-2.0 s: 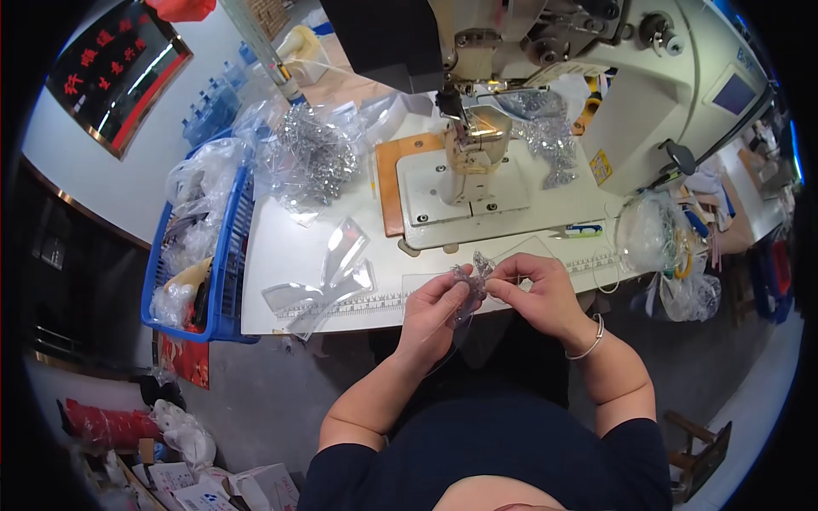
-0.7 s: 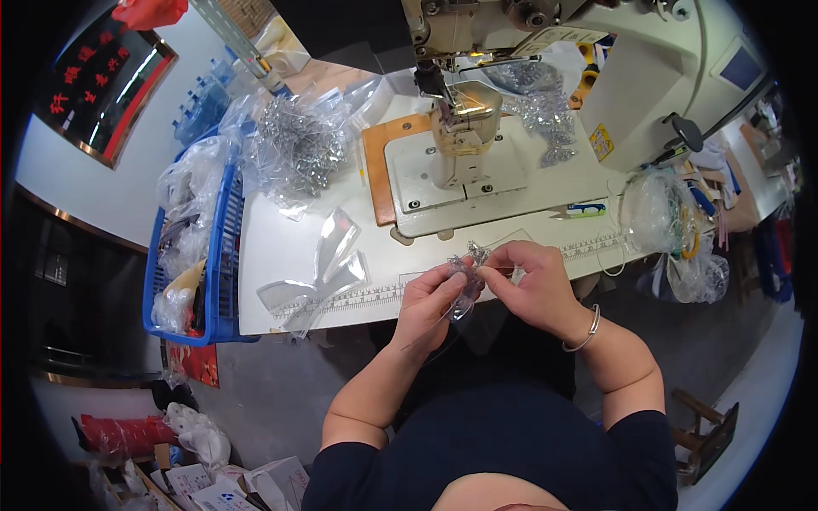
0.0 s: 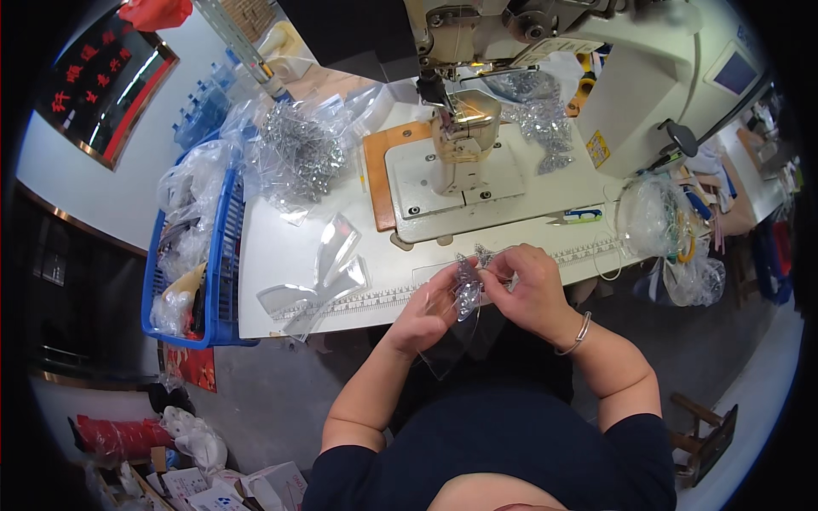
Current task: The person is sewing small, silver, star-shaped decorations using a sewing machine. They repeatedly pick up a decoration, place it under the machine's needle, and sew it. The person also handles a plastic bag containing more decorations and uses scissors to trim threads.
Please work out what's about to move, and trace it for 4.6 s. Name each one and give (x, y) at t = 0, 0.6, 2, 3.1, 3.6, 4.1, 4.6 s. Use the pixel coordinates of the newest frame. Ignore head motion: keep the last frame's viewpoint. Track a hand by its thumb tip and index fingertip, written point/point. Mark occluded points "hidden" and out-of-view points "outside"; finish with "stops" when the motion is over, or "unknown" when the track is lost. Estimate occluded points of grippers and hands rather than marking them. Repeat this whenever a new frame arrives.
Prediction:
silver rhinestone decoration on clear plastic: (470, 280) (472, 278) (460, 263) (454, 214) (458, 136) (457, 121) (454, 122)
left hand: (452, 312)/(476, 260) (474, 287)/(477, 268) (455, 265)/(451, 252) (453, 221)/(448, 205) (449, 128)/(447, 120) (434, 120)/(436, 100) (432, 116)/(434, 100)
right hand: (488, 273)/(502, 273) (491, 280)/(498, 279) (495, 285)/(483, 260) (475, 213)/(475, 211) (478, 127)/(478, 129) (479, 105)/(496, 112) (476, 104)/(486, 104)

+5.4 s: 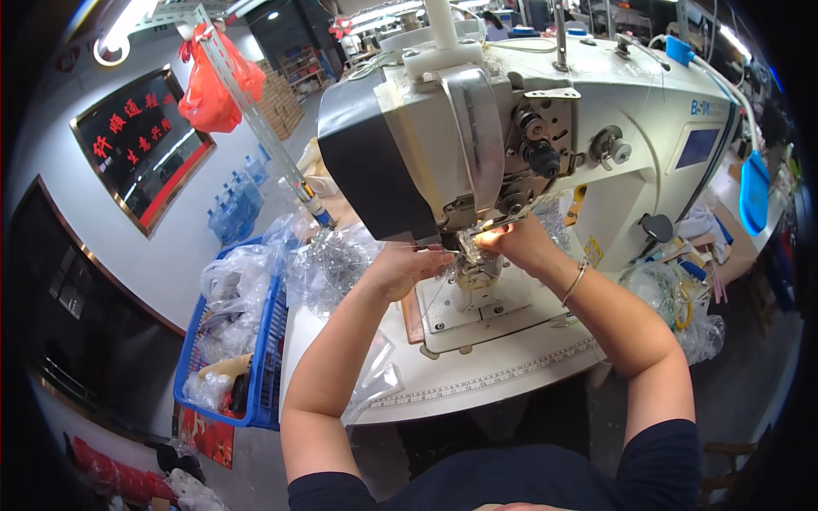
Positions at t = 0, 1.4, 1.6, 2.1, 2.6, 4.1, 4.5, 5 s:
silver rhinestone decoration on clear plastic: (468, 255) (447, 348) (451, 353) (455, 361) (460, 381) (457, 368) stops
green and blue thread snips: (564, 321) (560, 319) (487, 365) (471, 366) (540, 351) (478, 372) stops
left hand: (447, 257)/(447, 240) (446, 358)/(430, 345) (450, 360)/(433, 350) (455, 371)/(441, 356) (456, 398)/(465, 401) (464, 391)/(471, 391) stops
right hand: (478, 241)/(483, 237) (555, 321)/(550, 304) (490, 368)/(483, 343) (480, 373)/(475, 356) (517, 361)/(522, 327) (491, 383)/(487, 367) stops

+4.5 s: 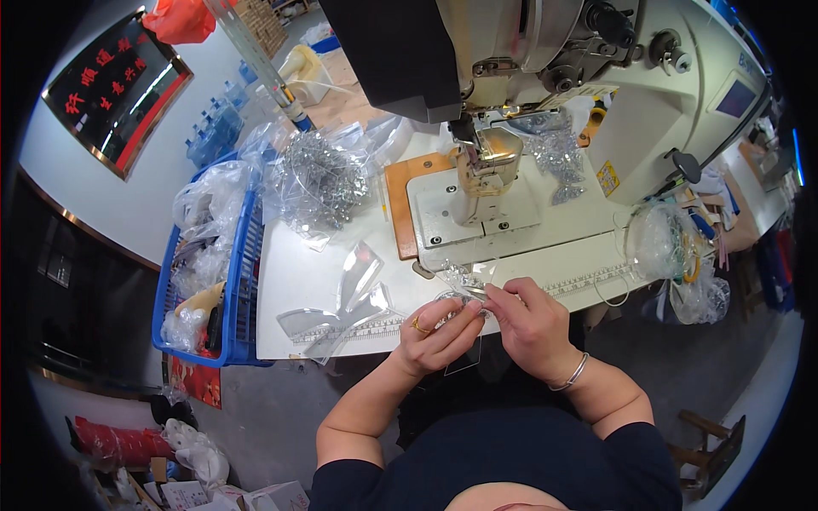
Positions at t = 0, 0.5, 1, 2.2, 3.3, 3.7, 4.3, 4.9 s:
silver rhinestone decoration on clear plastic: (463, 290) (463, 290) (474, 293) (468, 278) (462, 336) (450, 286) (429, 263) (456, 268)
green and blue thread snips: (483, 295) (488, 295) (509, 283) (581, 258) stops
left hand: (469, 318)/(477, 317) (473, 319)/(482, 318) (464, 311)/(470, 310) (455, 313)/(468, 289) (461, 284)/(515, 321) (435, 281)/(465, 266) (411, 277)/(411, 243) (448, 286)/(427, 255)
right hand: (496, 305)/(495, 289) (500, 306)/(501, 291) (517, 289)/(515, 276) (492, 299)/(490, 286) (482, 286)/(471, 271) (492, 236)/(491, 228) (497, 236)/(491, 239) (507, 237)/(497, 231)

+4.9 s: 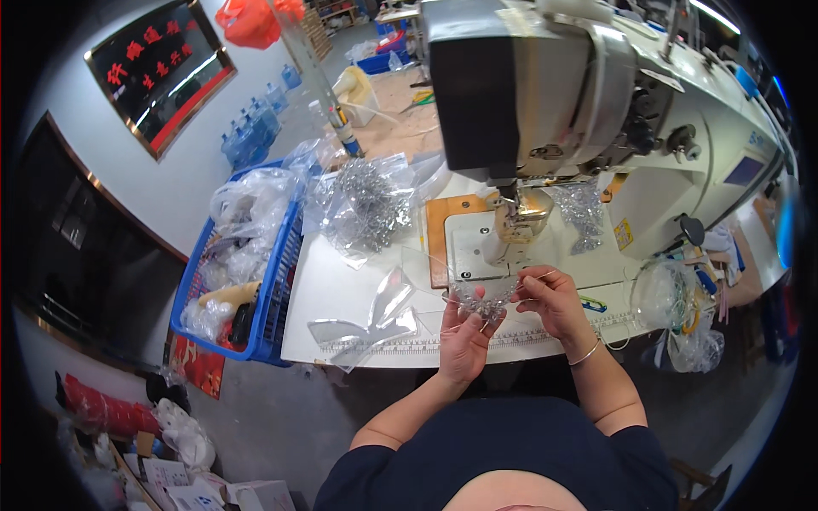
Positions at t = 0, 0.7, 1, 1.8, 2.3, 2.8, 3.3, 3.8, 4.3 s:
left hand: (473, 316)/(458, 287) (463, 306)/(457, 278) (462, 306)/(457, 280) (477, 312)/(471, 284) (472, 304)/(480, 285) (474, 305)/(483, 289) (470, 307)/(460, 285) (470, 309)/(460, 288) (465, 310)/(456, 290)
right hand: (529, 279)/(521, 273) (526, 271)/(518, 269) (527, 271)/(518, 267) (508, 290)/(507, 267) (482, 297)/(485, 282) (481, 296)/(481, 286) (527, 268)/(537, 248) (507, 309)/(502, 291) (501, 302)/(498, 291)

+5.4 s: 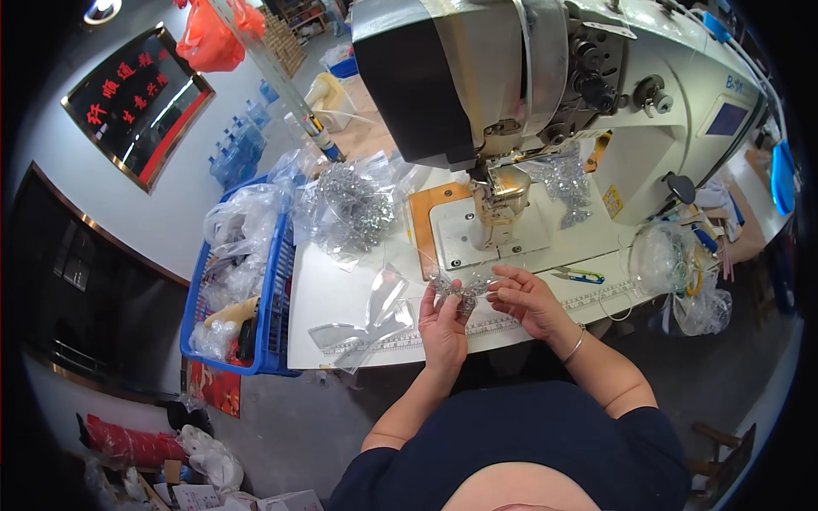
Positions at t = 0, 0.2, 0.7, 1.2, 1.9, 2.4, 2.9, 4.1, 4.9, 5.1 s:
silver rhinestone decoration on clear plastic: (464, 291) (461, 293) (461, 294) (466, 302) (468, 305) (468, 309) (469, 308) (480, 316) (460, 254) (471, 256)
left hand: (452, 298)/(436, 279) (453, 300)/(437, 280) (465, 303)/(446, 277) (476, 303)/(460, 274) (458, 300)/(467, 286) (458, 298)/(464, 287) (459, 305)/(464, 288) (474, 318)/(474, 295) (465, 292)/(465, 263) (485, 307)/(478, 271)
right hand: (504, 292)/(497, 272) (505, 292)/(498, 272) (488, 310)/(486, 291) (488, 301)/(477, 286) (489, 311)/(478, 303) (483, 302)/(475, 298) (486, 306)/(476, 302) (477, 296)/(472, 275) (479, 308)/(465, 275) (493, 270)/(482, 268)

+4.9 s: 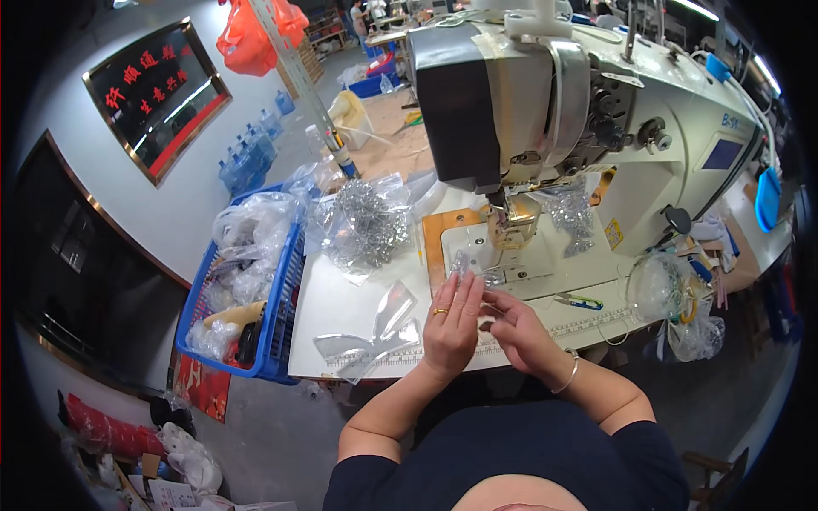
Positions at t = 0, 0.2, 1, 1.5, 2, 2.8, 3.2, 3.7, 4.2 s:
silver rhinestone decoration on clear plastic: (473, 273) (482, 277) (516, 282) (507, 274) (503, 246) (502, 224) (506, 222) stops
left hand: (474, 310)/(477, 282) (492, 325)/(489, 291) (503, 290)/(522, 256) (504, 271)/(498, 248) (503, 234)/(497, 220) (489, 212)/(492, 201) (488, 213)/(491, 193) stops
right hand: (489, 323)/(476, 293) (503, 290)/(492, 288) (526, 265)/(534, 279) (521, 257)/(527, 271) (527, 228)/(523, 241) (516, 202)/(521, 195) (517, 199)/(519, 190) (515, 199)/(518, 194) (515, 195)/(516, 183)

